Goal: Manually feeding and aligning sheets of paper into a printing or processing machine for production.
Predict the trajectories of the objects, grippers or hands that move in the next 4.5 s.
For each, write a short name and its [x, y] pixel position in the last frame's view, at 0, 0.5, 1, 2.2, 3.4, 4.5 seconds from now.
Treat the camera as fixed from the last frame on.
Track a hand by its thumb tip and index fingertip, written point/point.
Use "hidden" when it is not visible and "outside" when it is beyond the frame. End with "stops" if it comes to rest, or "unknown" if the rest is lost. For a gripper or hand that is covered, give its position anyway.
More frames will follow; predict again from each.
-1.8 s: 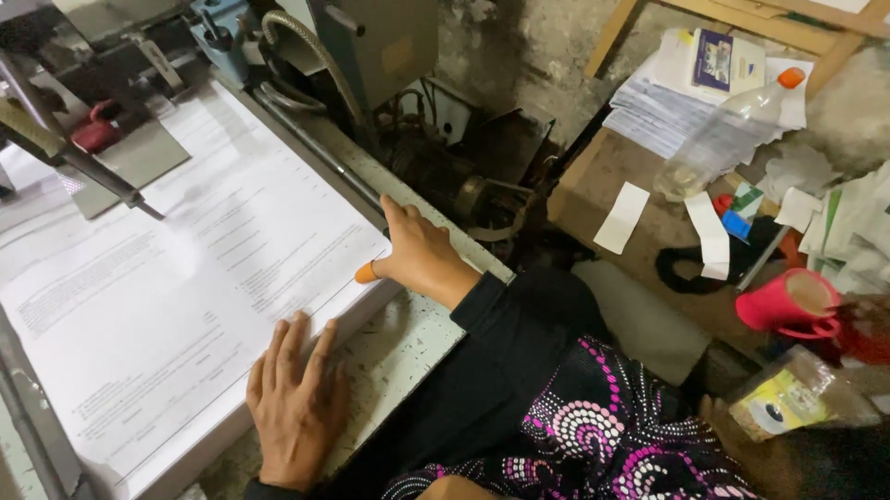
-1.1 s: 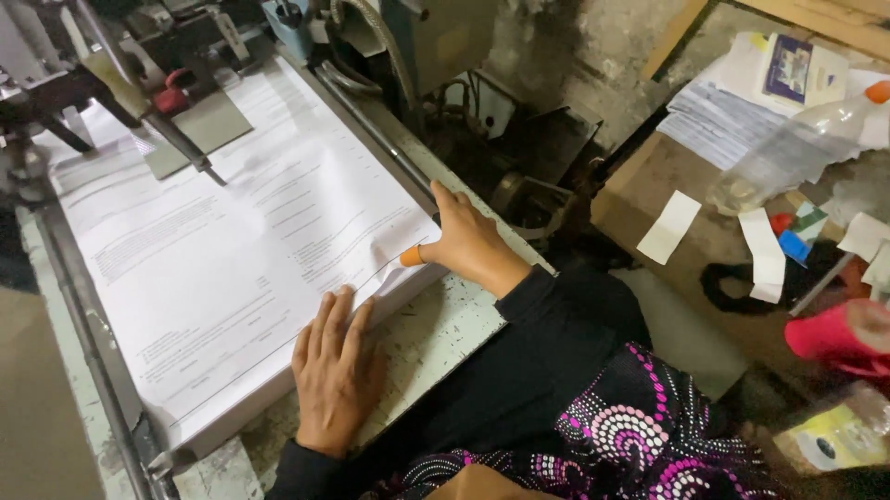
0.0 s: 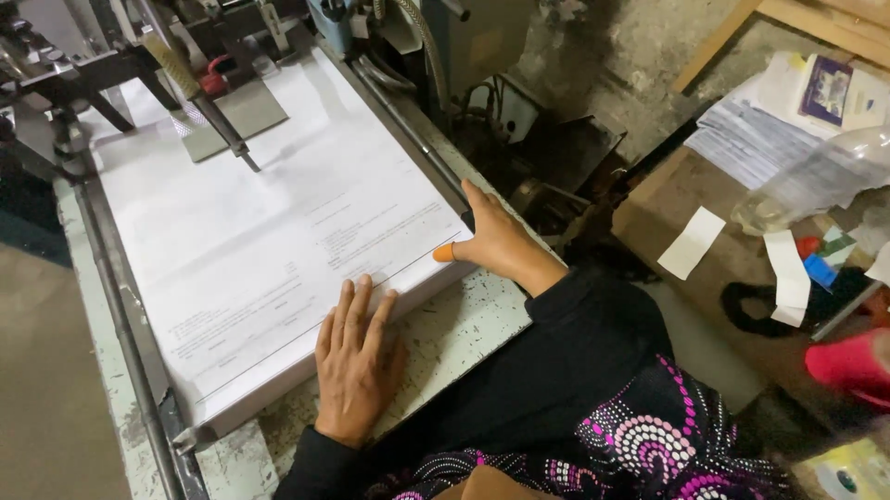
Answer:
right hand: [437, 256]/[467, 178] [428, 256]/[466, 179] [430, 256]/[466, 179] [427, 268]/[442, 167] [413, 267]/[446, 171] [434, 260]/[451, 174]

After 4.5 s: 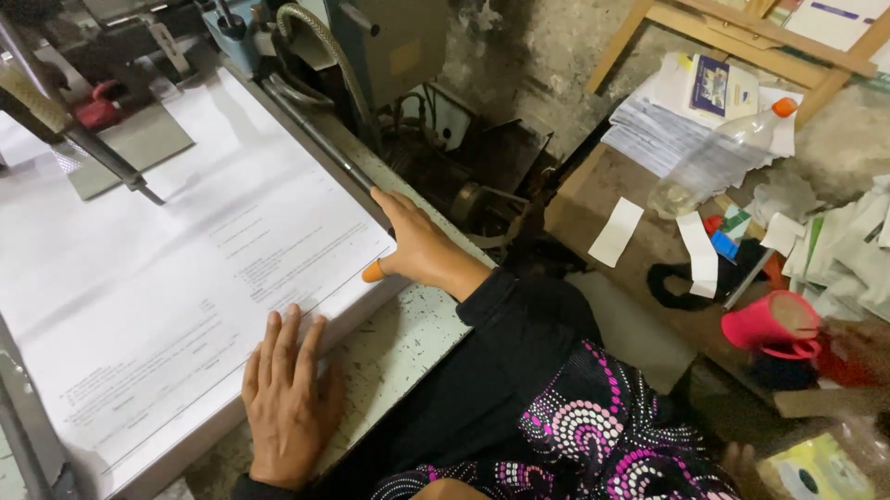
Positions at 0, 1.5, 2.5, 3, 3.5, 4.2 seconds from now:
stack of printed paper sheets: [188, 275] [170, 279] [173, 276] stops
right hand: [366, 277]/[376, 189] [507, 135]/[516, 189] [374, 269]/[378, 182] [363, 271]/[383, 182] stops

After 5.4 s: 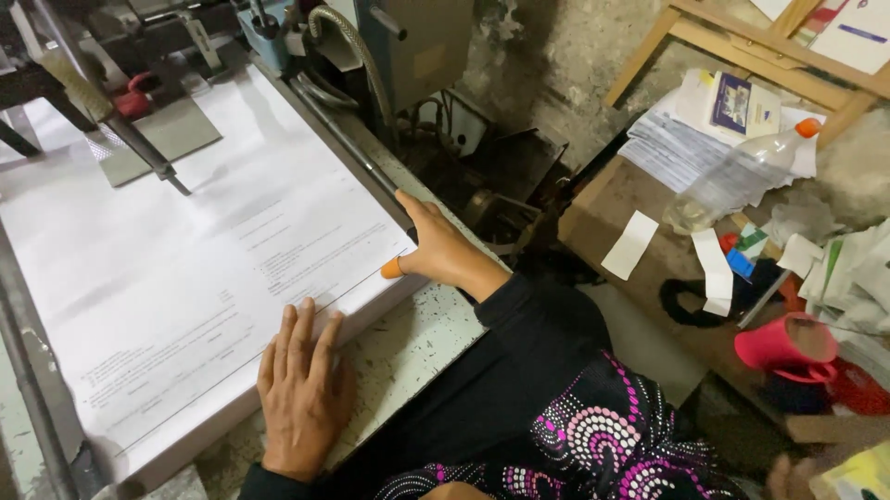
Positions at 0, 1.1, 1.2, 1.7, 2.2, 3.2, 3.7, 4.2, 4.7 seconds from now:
right hand: [383, 273]/[401, 190] [458, 165]/[526, 111] [449, 173]/[509, 113] [391, 263]/[409, 186] [386, 274]/[411, 189] [384, 277]/[409, 192] [378, 273]/[407, 192] [377, 277]/[408, 193] [386, 274]/[403, 191]

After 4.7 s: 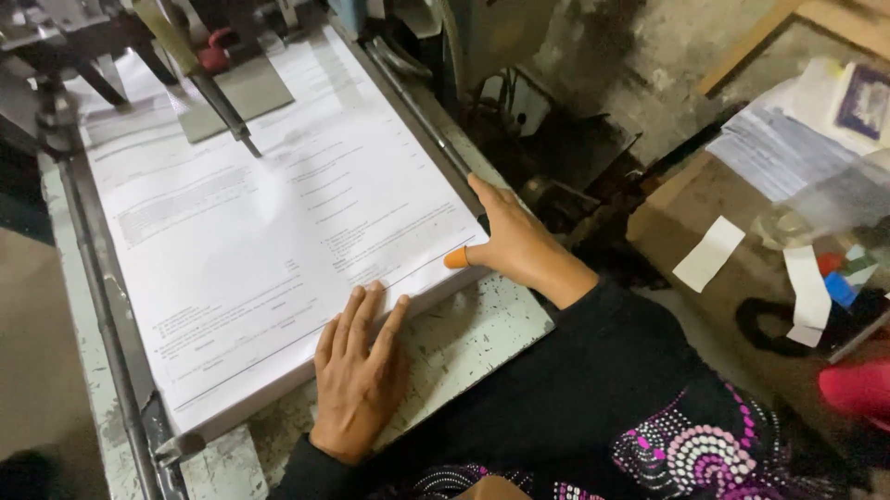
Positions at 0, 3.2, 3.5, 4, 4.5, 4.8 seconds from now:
stack of printed paper sheets: [273, 225] [311, 162] [291, 210] [260, 204] [255, 203] [255, 194]
left hand: [392, 349]/[403, 298] [385, 293]/[386, 261] [376, 328]/[395, 267] [343, 337]/[386, 265] [342, 337]/[381, 267] [351, 329]/[375, 265]
right hand: [448, 262]/[474, 174] [778, 439]/[791, 436] [521, 173]/[511, 154] [441, 269]/[430, 156] [422, 271]/[429, 156] [444, 212]/[468, 145]

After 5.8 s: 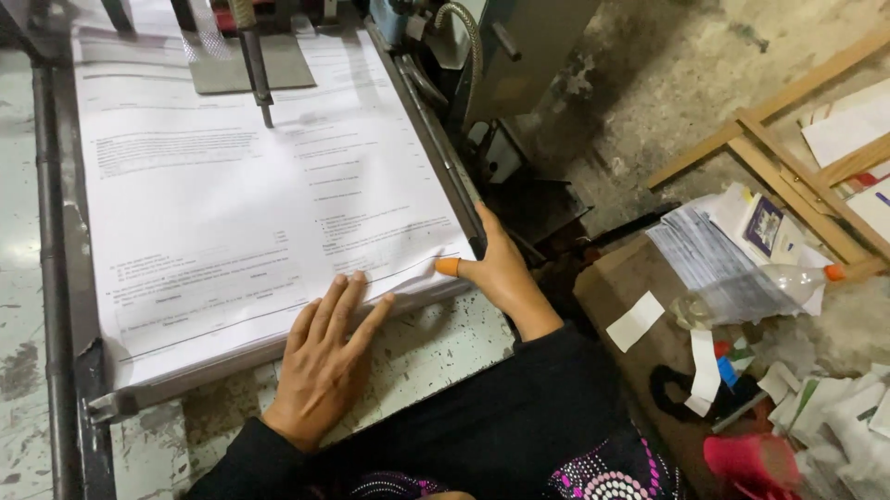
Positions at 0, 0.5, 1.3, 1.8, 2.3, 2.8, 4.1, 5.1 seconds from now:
stack of printed paper sheets: [267, 192] [302, 202] [307, 204] [310, 205] [299, 216] [281, 206] [267, 205] [266, 202]
right hand: [438, 263]/[474, 198] [449, 267]/[478, 204] [532, 222]/[583, 173] [505, 216]/[523, 185] [459, 247]/[468, 211] [439, 269]/[474, 207] [430, 265]/[487, 200] [426, 266]/[485, 202]

